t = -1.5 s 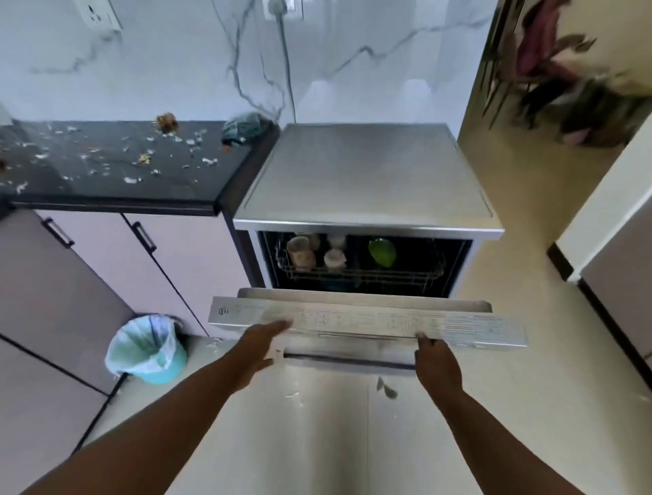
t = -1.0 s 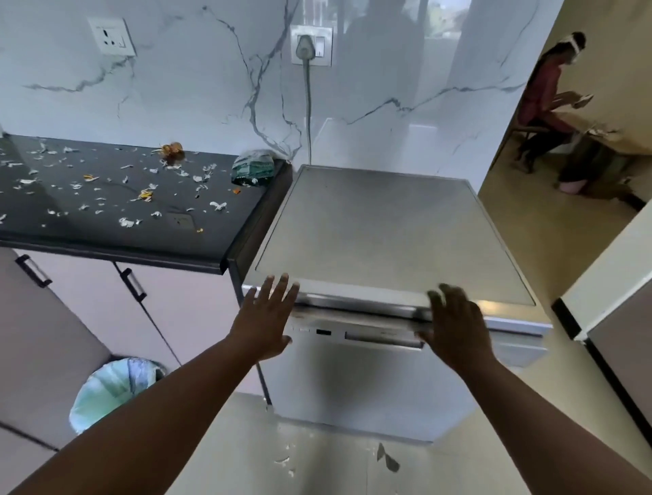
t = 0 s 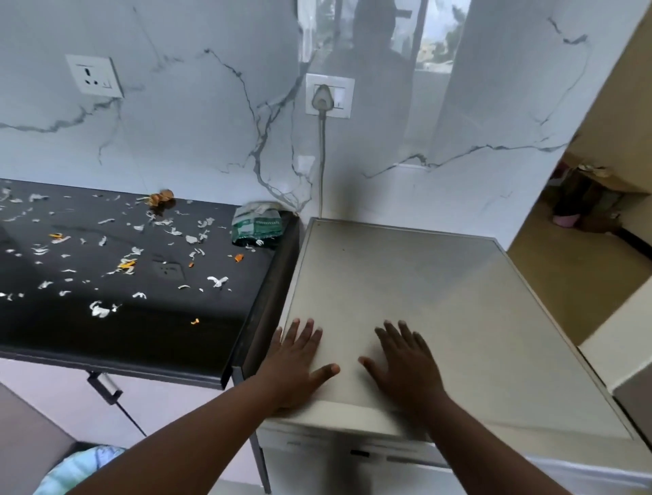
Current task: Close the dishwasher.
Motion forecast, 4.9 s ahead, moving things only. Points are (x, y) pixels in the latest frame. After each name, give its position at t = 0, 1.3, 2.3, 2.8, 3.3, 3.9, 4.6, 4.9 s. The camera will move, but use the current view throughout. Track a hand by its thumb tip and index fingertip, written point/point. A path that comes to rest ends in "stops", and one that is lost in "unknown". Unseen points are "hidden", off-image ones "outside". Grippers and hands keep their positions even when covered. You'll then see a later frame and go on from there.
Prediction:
left hand: (337, 366)/(320, 322) (296, 193)/(283, 168) (319, 303)/(324, 275) (323, 398)/(319, 346) (291, 466)/(295, 395) (293, 459)/(297, 398) (306, 424)/(304, 389) (295, 396)/(282, 386)
right hand: (364, 351)/(381, 349) (318, 142)/(331, 103) (310, 314)/(319, 285) (304, 396)/(323, 353) (360, 429)/(349, 385) (357, 422)/(349, 381) (346, 416)/(364, 375) (301, 391)/(340, 359)

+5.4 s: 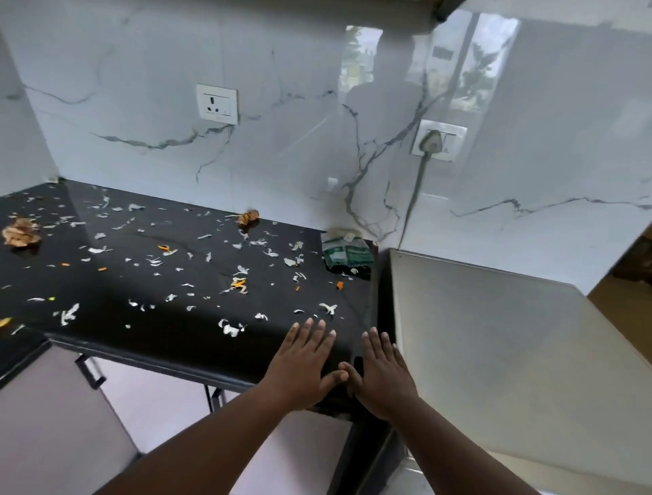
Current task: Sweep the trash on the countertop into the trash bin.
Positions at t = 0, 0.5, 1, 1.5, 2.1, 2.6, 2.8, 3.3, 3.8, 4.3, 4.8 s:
green and clear plastic packet: (346, 251) (346, 251) (346, 251) (337, 249) (338, 258) (325, 260) (329, 258) (310, 232) (137, 323) outside outside
small orange-brown onion peel: (248, 217) (248, 217) (248, 217) (247, 212) (254, 215) (210, 213) (177, 235) (157, 289) (76, 417) outside outside
left hand: (345, 372)/(334, 325) (275, 302)/(256, 269) (267, 262)/(250, 243) (248, 221)/(243, 205) (244, 215)/(250, 215) (203, 225)/(207, 199) (171, 243)/(175, 224) (154, 302)/(157, 287) (76, 423)/(84, 417) outside outside
right hand: (346, 364)/(367, 327) (299, 287)/(318, 264) (310, 263)/(320, 248) (319, 246)/(354, 237) (324, 259)/(354, 255) (315, 244)/(330, 240) (303, 273)/(316, 265) (309, 242)/(310, 244) (105, 341)/(107, 340) outside outside

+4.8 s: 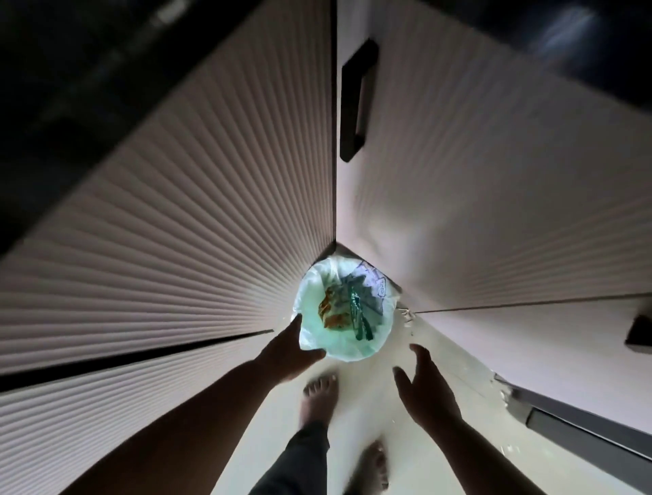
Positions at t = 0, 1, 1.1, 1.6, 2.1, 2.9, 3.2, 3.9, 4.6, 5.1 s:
pale orange onion peel with stem: outside outside outside outside outside outside outside (304, 388) (332, 305) hidden
broad orange-brown onion peel: outside outside outside outside outside outside outside (369, 356) (368, 307) hidden

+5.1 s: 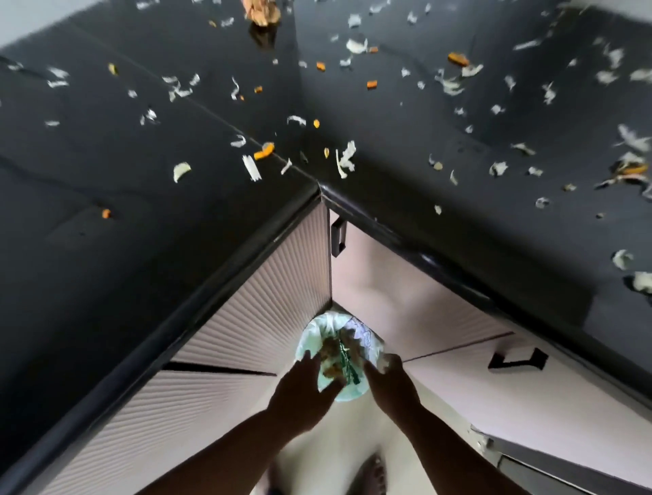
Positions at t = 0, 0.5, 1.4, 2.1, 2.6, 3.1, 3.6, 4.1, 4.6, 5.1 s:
crumpled orange-brown onion peel: (262, 10) (262, 10) (262, 10) outside (241, 13) (221, 186) (355, 356) (332, 378) hidden hidden
left hand: (340, 372)/(317, 342) (269, 367)/(305, 300) (68, 98)/(55, 81) (102, 99)/(40, 76) (101, 98)/(30, 75) (149, 214)/(114, 129) (311, 407)/(294, 360) (309, 413)/(279, 401) (335, 409)/(302, 348) (101, 345)/(104, 292)
right hand: (364, 359)/(383, 356) (289, 305)/(313, 260) (221, 71)/(247, 26) (241, 4)/outside (230, 34)/outside (197, 216)/(206, 152) (340, 391)/(342, 359) (348, 381)/(354, 325) (356, 409)/(358, 354) (225, 352)/(206, 299)

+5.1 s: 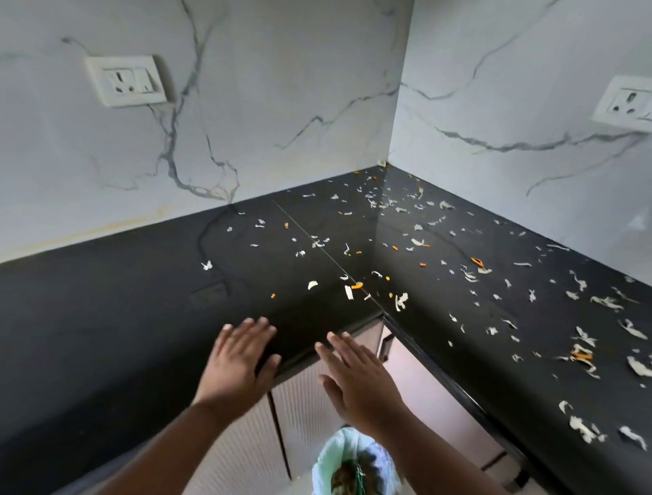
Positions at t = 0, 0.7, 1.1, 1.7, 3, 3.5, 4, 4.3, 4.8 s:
bunch of small white and orange vegetable scraps: (314, 245) (314, 245) (314, 245) (309, 242) (289, 232) (319, 235) (314, 226) (325, 227) (322, 238)
left hand: (280, 352)/(273, 332) (201, 278)/(177, 256) (211, 260)/(189, 242) (283, 211)/(248, 211) (208, 237)/(190, 227) (209, 237)/(191, 229) (211, 238)/(192, 230) (211, 238)/(191, 231) (215, 238)/(196, 232)
right hand: (323, 378)/(318, 350) (199, 315)/(209, 280) (256, 279)/(268, 245) (260, 267)/(275, 273) (202, 224)/(223, 207) (273, 220)/(305, 209) (237, 265)/(252, 240) (287, 249)/(308, 231) (289, 302)/(310, 291)

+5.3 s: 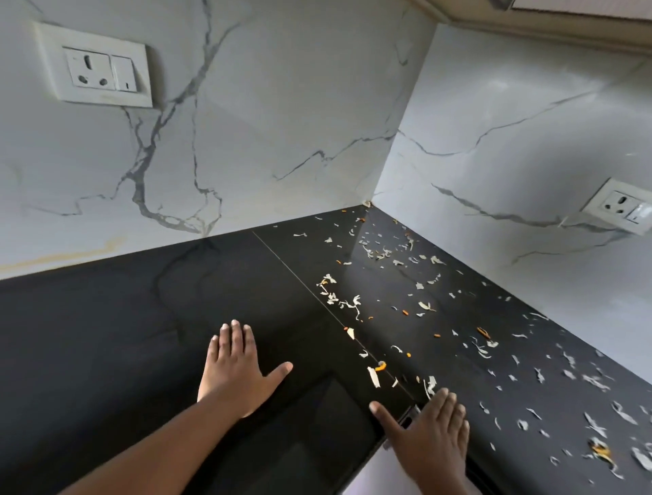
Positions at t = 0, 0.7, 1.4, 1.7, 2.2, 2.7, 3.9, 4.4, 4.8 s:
bunch of small white and orange vegetable scraps: (346, 311) (354, 299) (363, 313) (357, 312) (363, 313) (366, 313) (358, 315) (367, 310) (367, 310)
left hand: (290, 358)/(244, 319) (292, 357)/(251, 312) (311, 331)/(251, 308) (343, 290)/(300, 266) (373, 323)/(349, 279) (388, 313)/(336, 281) (361, 297)/(354, 263) (335, 290)/(302, 271) (319, 290)/(301, 270)
right hand: (377, 399)/(450, 388) (359, 305)/(399, 295) (414, 333)/(423, 311) (411, 330)/(420, 311) (407, 330)/(419, 307) (407, 331)/(419, 307) (407, 328)/(419, 303) (408, 328)/(420, 304) (342, 342)/(333, 323)

